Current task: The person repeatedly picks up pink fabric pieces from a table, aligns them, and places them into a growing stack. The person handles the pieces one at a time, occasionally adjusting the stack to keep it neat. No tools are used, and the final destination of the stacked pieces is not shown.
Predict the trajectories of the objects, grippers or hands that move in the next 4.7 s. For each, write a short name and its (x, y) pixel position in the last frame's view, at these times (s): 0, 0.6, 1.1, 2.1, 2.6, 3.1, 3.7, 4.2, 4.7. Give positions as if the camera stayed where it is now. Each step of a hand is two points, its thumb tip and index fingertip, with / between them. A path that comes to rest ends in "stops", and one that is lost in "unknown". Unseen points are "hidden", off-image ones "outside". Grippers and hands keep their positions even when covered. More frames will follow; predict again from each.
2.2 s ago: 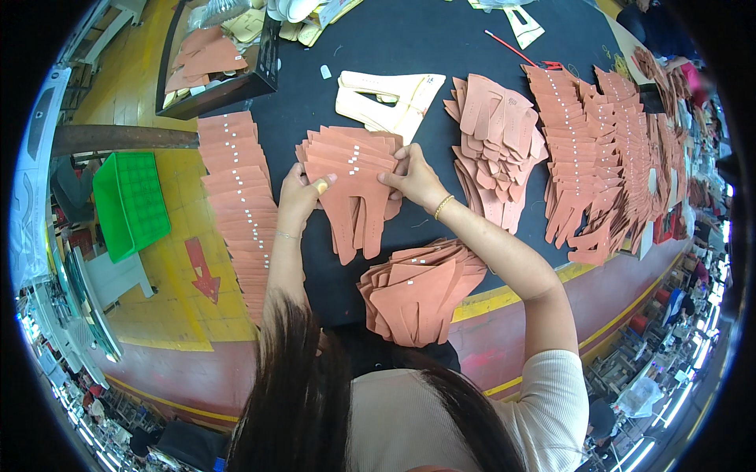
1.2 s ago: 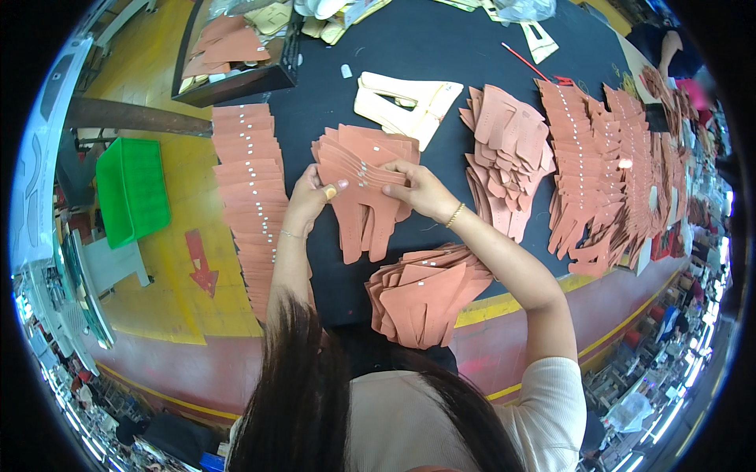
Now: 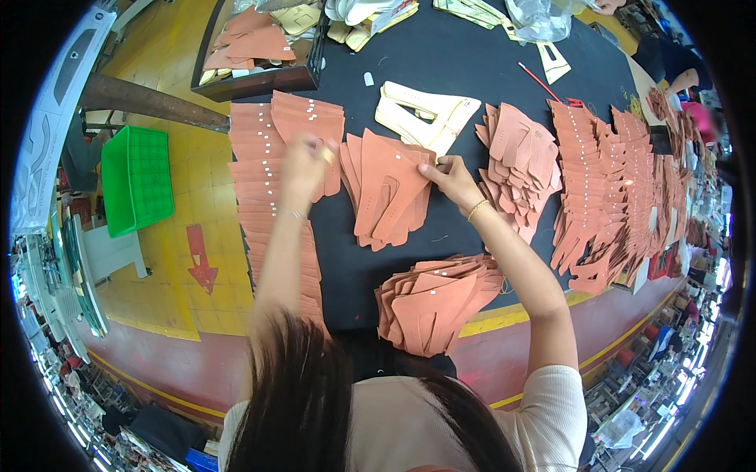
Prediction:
bunch of pink fabric pieces: (390, 181) (389, 193) (434, 178) (429, 179) (426, 180) (423, 181) (427, 190) (429, 192) (422, 209)
left hand: (331, 144)/(310, 142) (368, 195)/(356, 185) (409, 183)/(393, 149) (410, 169)/(392, 166) (407, 175)/(397, 181) (404, 174)/(387, 164) (411, 175)/(405, 170) (408, 179)/(386, 164) (404, 192)/(399, 183)
right hand: (419, 166)/(436, 164) (396, 203)/(401, 169) (452, 199)/(472, 173) (460, 176)/(471, 170) (457, 177)/(465, 169) (451, 180)/(458, 162) (447, 184)/(454, 172) (451, 193)/(462, 174) (446, 207)/(453, 199)

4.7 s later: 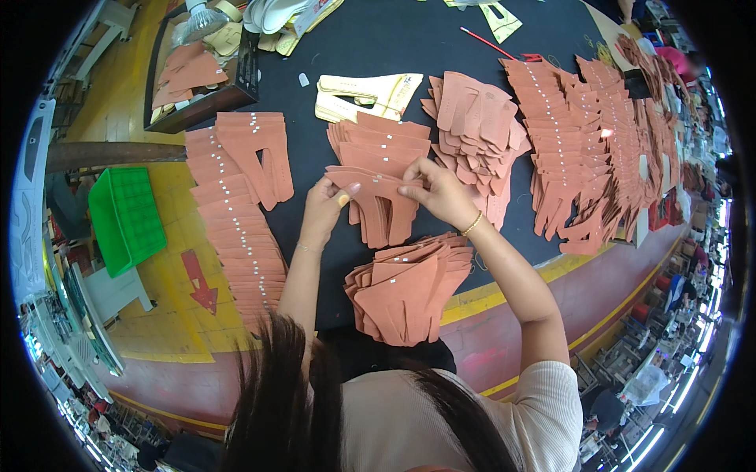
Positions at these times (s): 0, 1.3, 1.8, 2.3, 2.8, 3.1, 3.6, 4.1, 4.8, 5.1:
bunch of pink fabric pieces: (378, 197) (380, 187) (381, 193) (382, 191) (384, 192) (383, 180) (383, 179) (386, 174) stops
left hand: (357, 183)/(352, 175) (359, 175)/(340, 161) (359, 181)/(354, 173) (361, 178)/(349, 178) (361, 179)/(354, 171) (361, 167)/(350, 164) (363, 167)/(349, 159) (366, 158)/(354, 148) stops
right hand: (402, 190)/(408, 180) (405, 178)/(407, 166) (403, 181)/(410, 168) (406, 179)/(415, 165) (406, 182)/(416, 164) (404, 169)/(414, 147) (405, 168)/(417, 148) (410, 159)/(418, 139) (407, 164)/(422, 148) (404, 162)/(415, 158)

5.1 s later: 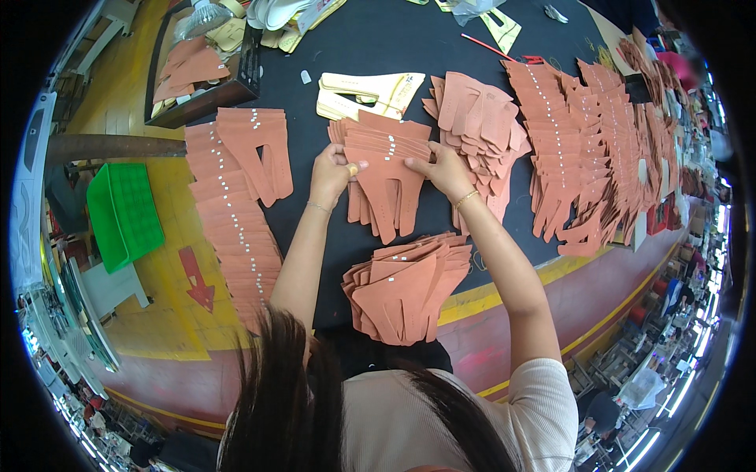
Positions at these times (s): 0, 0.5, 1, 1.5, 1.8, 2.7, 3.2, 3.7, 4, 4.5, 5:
bunch of pink fabric pieces: (389, 172) (349, 199) (268, 157) stops
left hand: (367, 161)/(355, 151) (318, 197)/(327, 178) (248, 157)/(247, 162) (248, 160)/(241, 165) (248, 163)/(234, 158) (362, 158)/(355, 160) (361, 162)/(353, 163) (364, 171)/(355, 173) (360, 174)/(352, 178) (363, 172)/(350, 172) (366, 172)/(350, 171)
right hand: (404, 161)/(415, 157) (371, 193)/(373, 178) (282, 145)/(294, 130) (354, 134)/(361, 118) (420, 152)/(422, 131) (407, 162)/(416, 146) (406, 165)/(413, 154) (407, 166)/(414, 158) (401, 160)/(407, 148) (400, 162)/(409, 142) (402, 168)/(407, 151)

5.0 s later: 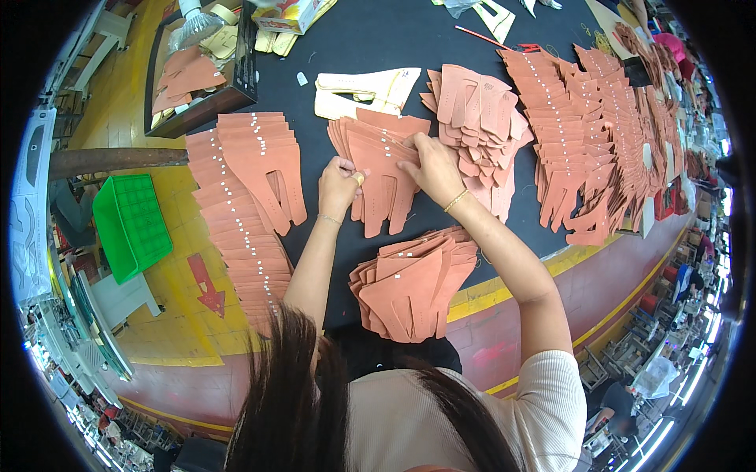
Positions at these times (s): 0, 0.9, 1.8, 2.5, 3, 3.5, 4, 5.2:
bunch of pink fabric pieces: (384, 169) (367, 178) (278, 186) stops
pair of pink fabric pieces: hidden hidden hidden (364, 133) (402, 318) (404, 290) (407, 279) (406, 284)
left hand: (368, 170)/(353, 170) (346, 170)/(345, 158) (257, 183)/(240, 189) (358, 288)/(357, 275) (358, 282)/(364, 278) (335, 267)/(369, 272) (372, 282)/(375, 272) (376, 287)/(371, 276)
right hand: (404, 164)/(408, 147) (390, 166)/(398, 160) (365, 132)/(369, 123) (396, 142)/(402, 132) (423, 291)/(431, 281) (427, 271)/(435, 264) (426, 254)/(433, 237) (377, 85)/(382, 85)

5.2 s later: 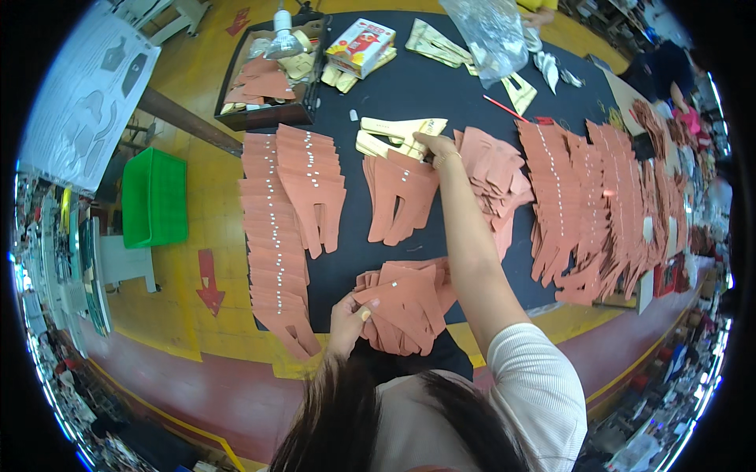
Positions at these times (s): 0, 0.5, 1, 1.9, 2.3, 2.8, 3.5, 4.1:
stack of pale yellow pieces: (399, 137) (303, 109) (256, 94) stops
pair of pink fabric pieces: (403, 303) (405, 300) (409, 307) (388, 134) (372, 135) stops
left hand: (375, 300)/(373, 292) (382, 302)/(381, 291) (388, 320)/(382, 313) (368, 121)/(363, 120) (349, 117)/(338, 112) (378, 214)/(370, 204) stops
right hand: (412, 135)/(416, 136) (333, 87)/(330, 94) (359, 126)/(365, 118) (400, 213)/(404, 194) (403, 215)/(408, 195) (417, 229)/(423, 224) (417, 220)/(422, 219) (416, 220)/(422, 218)

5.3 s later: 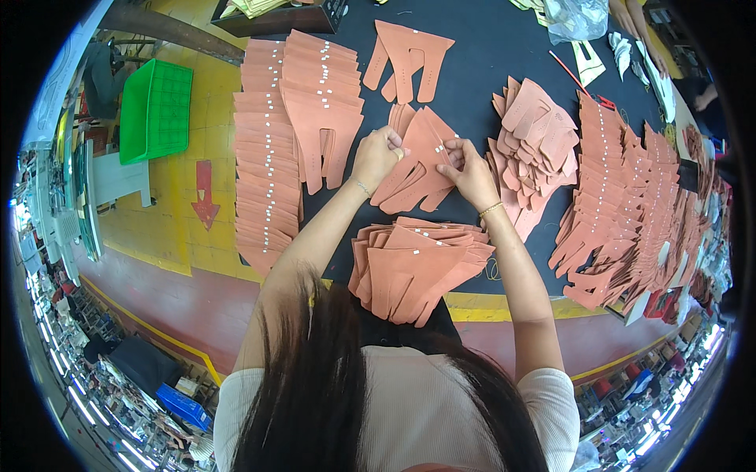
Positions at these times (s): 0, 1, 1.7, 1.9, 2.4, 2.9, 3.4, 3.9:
small bunch of pink fabric pieces: (423, 159) (330, 140) (330, 142) (331, 146) (326, 140) stops
single pink fabric piece: hidden hidden hidden hidden (340, 72) (396, 270) (407, 268) (410, 268)
left hand: (409, 152)/(395, 147) (314, 140)/(303, 139) (304, 122)/(292, 118) (303, 128)/(291, 124) (302, 126)/(287, 119) (355, 222)/(361, 233) (374, 251)/(365, 249) (377, 251)/(369, 241)
right hand: (439, 165)/(445, 151) (382, 126)/(384, 121) (332, 100)/(336, 100) (338, 97)/(341, 99) (378, 92)/(381, 84) (412, 263)/(418, 250) (427, 257)/(435, 244) (433, 253)/(440, 247)

